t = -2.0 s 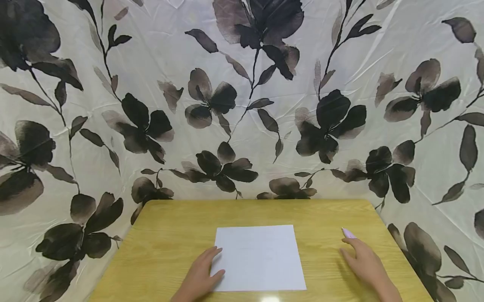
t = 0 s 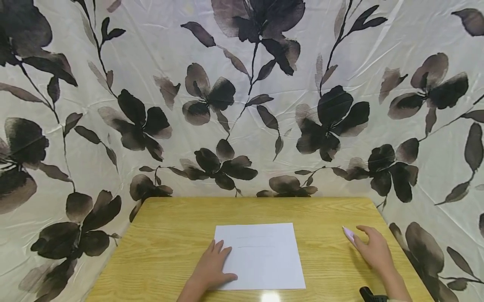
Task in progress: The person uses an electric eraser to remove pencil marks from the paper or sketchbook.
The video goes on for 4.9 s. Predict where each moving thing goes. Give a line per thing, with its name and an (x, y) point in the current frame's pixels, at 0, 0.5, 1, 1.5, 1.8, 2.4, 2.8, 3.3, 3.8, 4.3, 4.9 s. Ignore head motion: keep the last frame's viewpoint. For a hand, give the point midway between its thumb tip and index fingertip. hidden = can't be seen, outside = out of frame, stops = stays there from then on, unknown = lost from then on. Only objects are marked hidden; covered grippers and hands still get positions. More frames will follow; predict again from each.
lilac electric eraser: (351, 237) (351, 237) (351, 237) (352, 239) (351, 239) (338, 234) (321, 232) (304, 239) (290, 236) (287, 234) (285, 236)
right hand: (346, 229) (346, 233) (344, 237) (341, 237) (340, 236) (327, 230) (311, 229) (292, 237) (279, 235) (276, 232) (274, 234)

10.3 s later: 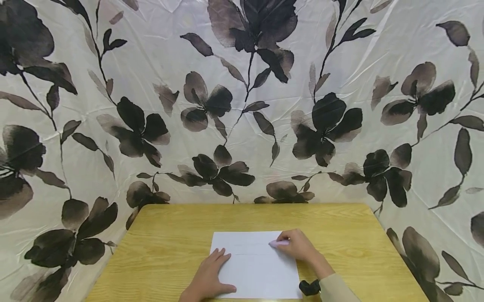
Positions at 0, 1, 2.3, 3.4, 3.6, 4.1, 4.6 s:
left hand: (227, 268) (227, 268) (229, 278) stops

